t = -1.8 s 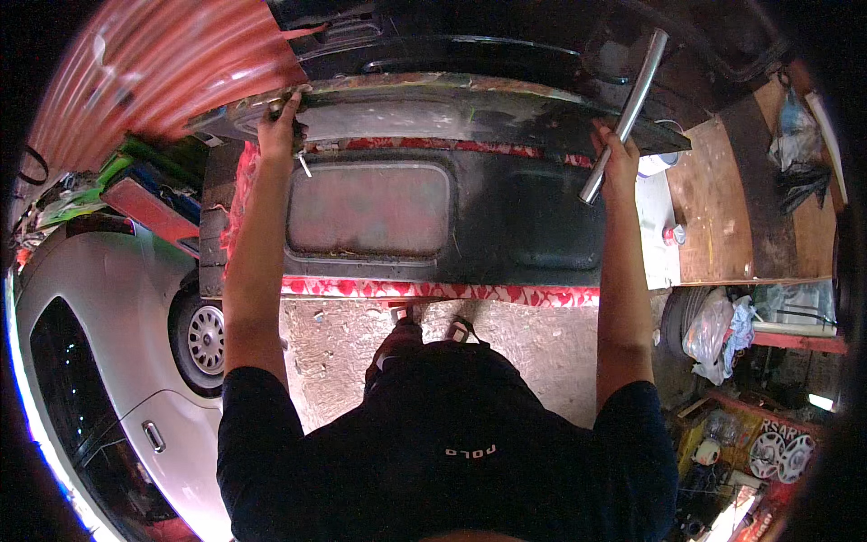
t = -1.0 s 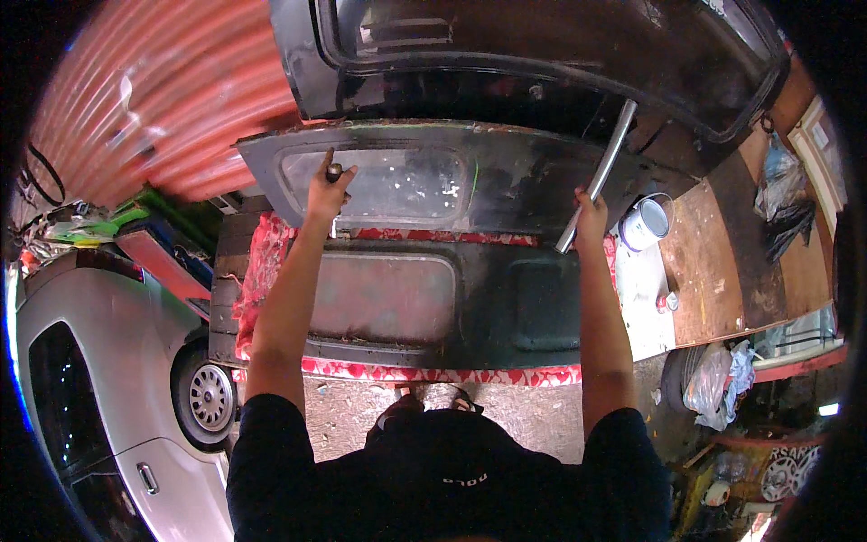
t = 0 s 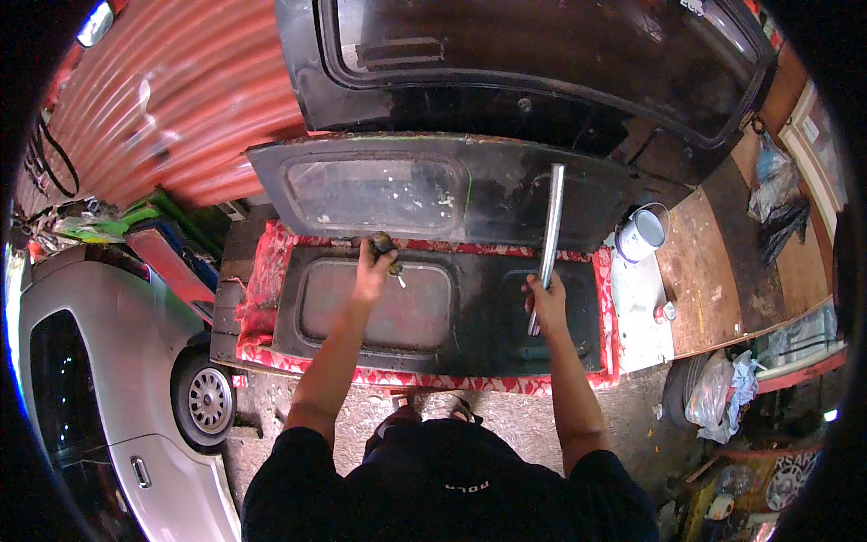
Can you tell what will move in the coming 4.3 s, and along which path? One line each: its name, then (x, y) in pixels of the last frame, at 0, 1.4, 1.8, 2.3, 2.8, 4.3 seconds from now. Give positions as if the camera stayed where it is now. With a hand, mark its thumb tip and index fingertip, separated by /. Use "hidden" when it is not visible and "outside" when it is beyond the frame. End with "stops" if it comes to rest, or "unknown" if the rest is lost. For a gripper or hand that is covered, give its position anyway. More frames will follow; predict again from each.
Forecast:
shiny steel pipe: (549, 249) (544, 314) (563, 266) (579, 261) (583, 261) (566, 219)
dark-handled chisel: (386, 251) (428, 218) (482, 134) (509, 143) (514, 138) (509, 155)
left hand: (392, 251)/(383, 237) (436, 223)/(424, 204) (491, 147)/(479, 122) (515, 157)/(510, 129) (513, 156)/(515, 128) (509, 171)/(513, 142)
right hand: (531, 276)/(533, 279) (525, 345)/(531, 347) (547, 302)/(553, 303) (571, 295)/(574, 296) (573, 294)/(576, 295) (560, 254)/(571, 243)

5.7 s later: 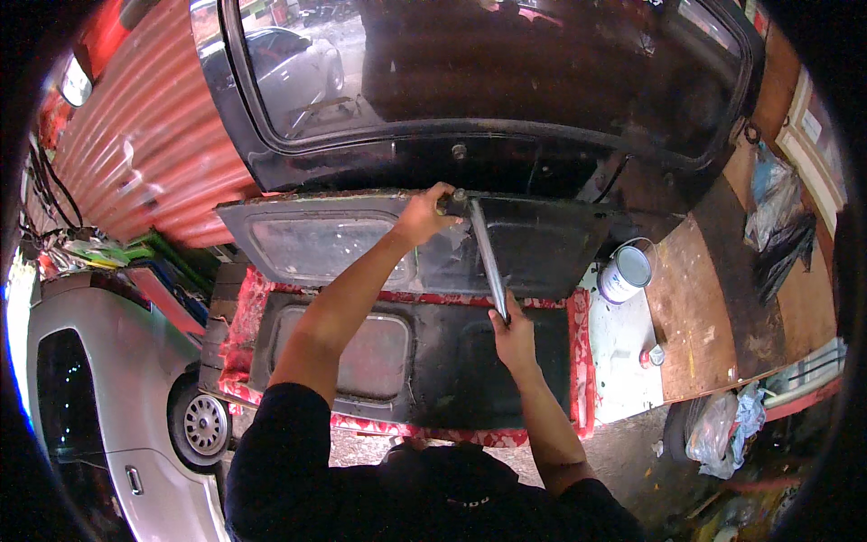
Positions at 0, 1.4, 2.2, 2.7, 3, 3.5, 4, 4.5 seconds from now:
shiny steel pipe: (494, 278) (517, 273) (531, 285) (531, 287) (530, 287) (518, 266) (527, 277) (525, 273)
dark-handled chisel: (454, 205) (464, 214) (476, 231) (447, 197) (448, 206) (461, 215) (461, 211) (464, 218)
left hand: (459, 222)/(453, 191) (460, 234)/(468, 201) (470, 248)/(481, 220) (455, 214)/(455, 188) (452, 225)/(461, 205) (461, 232)/(468, 209) (463, 229)/(471, 210) (463, 234)/(474, 217)
right hand: (494, 312)/(506, 292) (509, 312)/(522, 292) (516, 320)/(534, 300) (519, 320)/(535, 301) (519, 321)/(534, 301) (506, 308)/(522, 284) (517, 315)/(532, 295) (512, 314)/(528, 291)

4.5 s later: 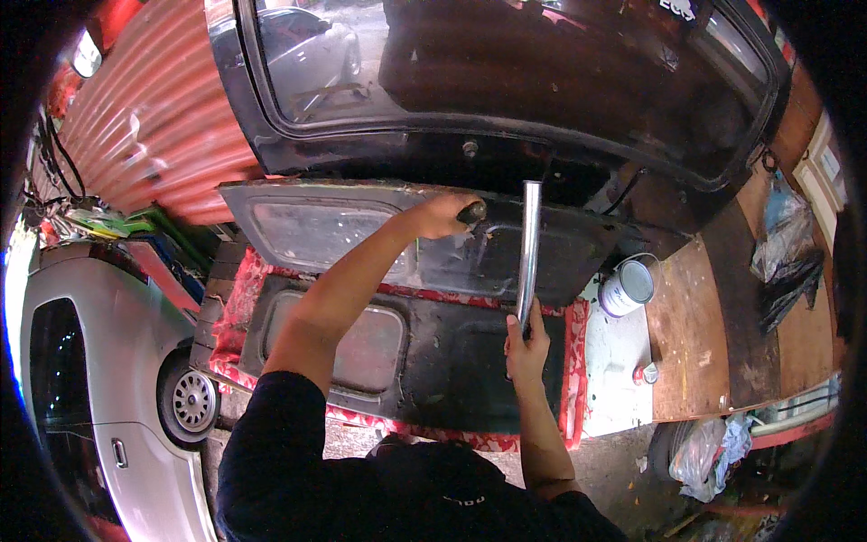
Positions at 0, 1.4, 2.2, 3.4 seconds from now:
shiny steel pipe: (527, 276) (507, 271) (503, 273) (542, 287)
dark-handled chisel: (470, 214) (463, 211) (467, 215) (455, 231)

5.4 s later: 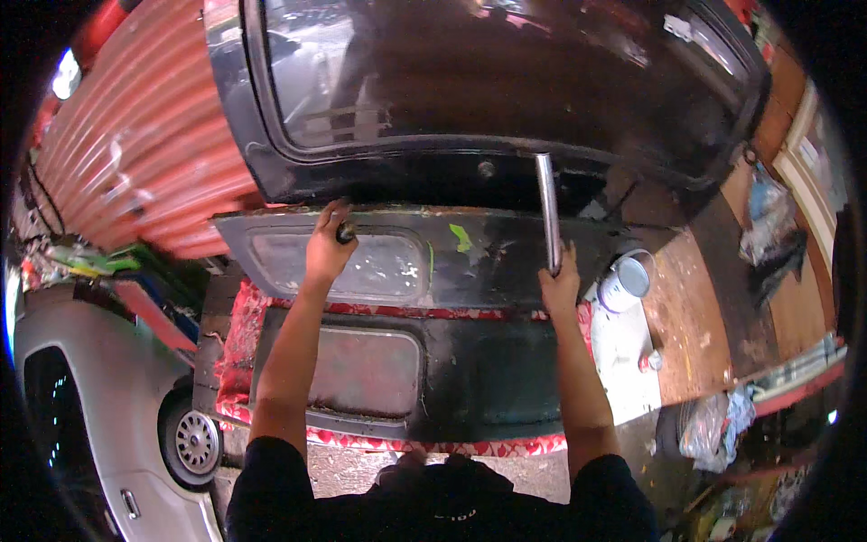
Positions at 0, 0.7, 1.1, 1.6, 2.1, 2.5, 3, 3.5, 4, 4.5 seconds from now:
dark metal door panel with window: (436, 259) (422, 271) (418, 316) (420, 342) (421, 342) (422, 335) (424, 290) (435, 260) (436, 254) (443, 255)
shiny steel pipe: (551, 228) (570, 227) (599, 372) (561, 434) (557, 426) (560, 417) (549, 309) (523, 246) (520, 240) (513, 260)
dark-handled chisel: (345, 233) (340, 253) (327, 348) (331, 392) (332, 391) (329, 378) (327, 299) (345, 235) (346, 228) (352, 251)
left hand: (353, 239)/(349, 209) (351, 260)/(338, 235) (343, 344)/(322, 323) (347, 387)/(327, 372) (346, 387)/(327, 371) (344, 374)/(324, 358) (347, 294)/(324, 279) (357, 236)/(339, 214) (360, 227)/(343, 200) (372, 246)/(357, 244)
right hand: (545, 273)/(559, 246) (554, 262)/(573, 245) (562, 348)/(586, 334) (557, 392)/(569, 398) (570, 390)/(567, 395) (567, 378)/(573, 368) (565, 297)/(573, 298) (550, 244)/(558, 241) (547, 244)/(549, 234) (531, 281)/(541, 269)

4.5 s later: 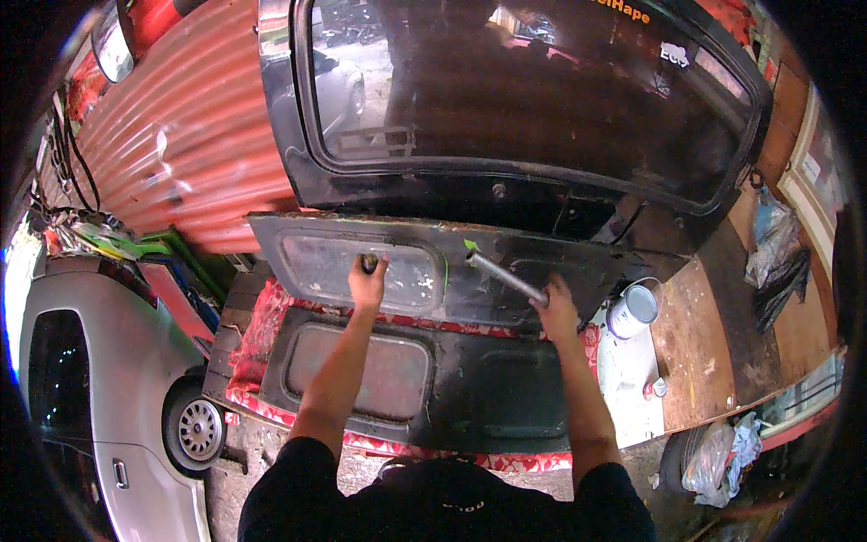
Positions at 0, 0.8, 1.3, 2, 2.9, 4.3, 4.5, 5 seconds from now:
shiny steel pipe: (518, 283) (551, 316) (542, 297) (530, 280) (534, 276) (490, 263) (507, 265) (521, 282)
dark-handled chisel: (368, 264) (452, 205) (462, 215) (448, 204) (446, 203) (446, 217) (448, 215) (432, 232)
left hand: (387, 261)/(374, 258) (468, 220)/(458, 192) (469, 230)/(463, 199) (464, 219)/(442, 196) (464, 217)/(446, 194) (462, 231)/(445, 205) (463, 228)/(443, 204) (447, 235)/(439, 215)
right hand: (534, 304)/(544, 292) (527, 346)/(540, 350) (530, 332)/(538, 325) (523, 322)/(532, 307) (535, 308)/(544, 283) (497, 303)/(508, 262) (505, 306)/(520, 267) (518, 318)/(534, 281)

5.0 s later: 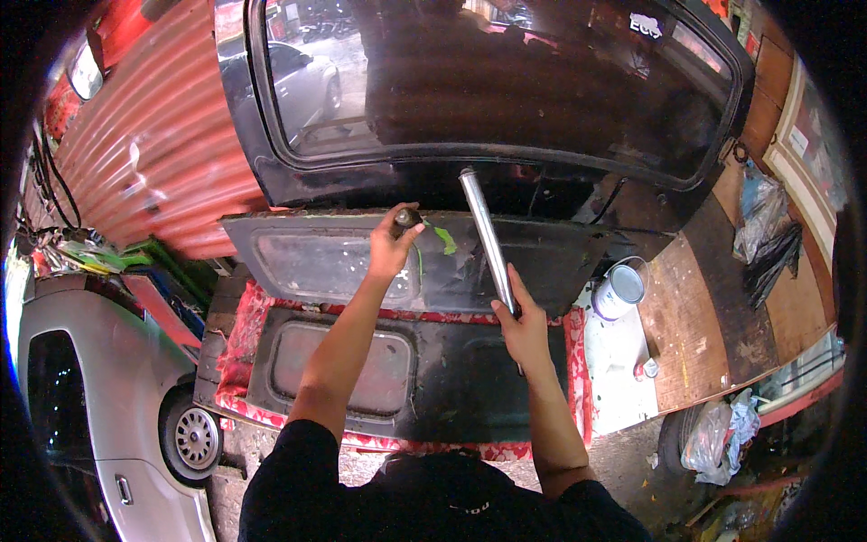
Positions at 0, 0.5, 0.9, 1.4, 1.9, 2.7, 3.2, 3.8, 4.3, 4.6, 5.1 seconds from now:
shiny steel pipe: (497, 267) (499, 272) (494, 270) (478, 239) (479, 247) (501, 267) (465, 235) (507, 263) (500, 253) (525, 258) (506, 246)
dark-handled chisel: (405, 221) (384, 208) (412, 199) (422, 202) (422, 204) (409, 203) (418, 208) (431, 205) stops
left hand: (420, 223)/(411, 204) (396, 208)/(389, 195) (423, 209)/(420, 190) (435, 213)/(430, 193) (436, 215)/(429, 195) (432, 211)/(410, 192) (436, 217)/(413, 197) (446, 216)/(427, 192) (452, 225)/(436, 196) (448, 217)/(429, 193) (449, 218)/(429, 194)
right hand: (495, 304)/(511, 266) (498, 305)/(514, 269) (491, 306)/(505, 269) (483, 274)/(494, 230) (480, 282)/(496, 240) (498, 301)/(514, 261) (472, 281)/(483, 235) (505, 299)/(522, 256) (501, 289)/(517, 249) (520, 294)/(540, 257) (503, 286)/(519, 245)

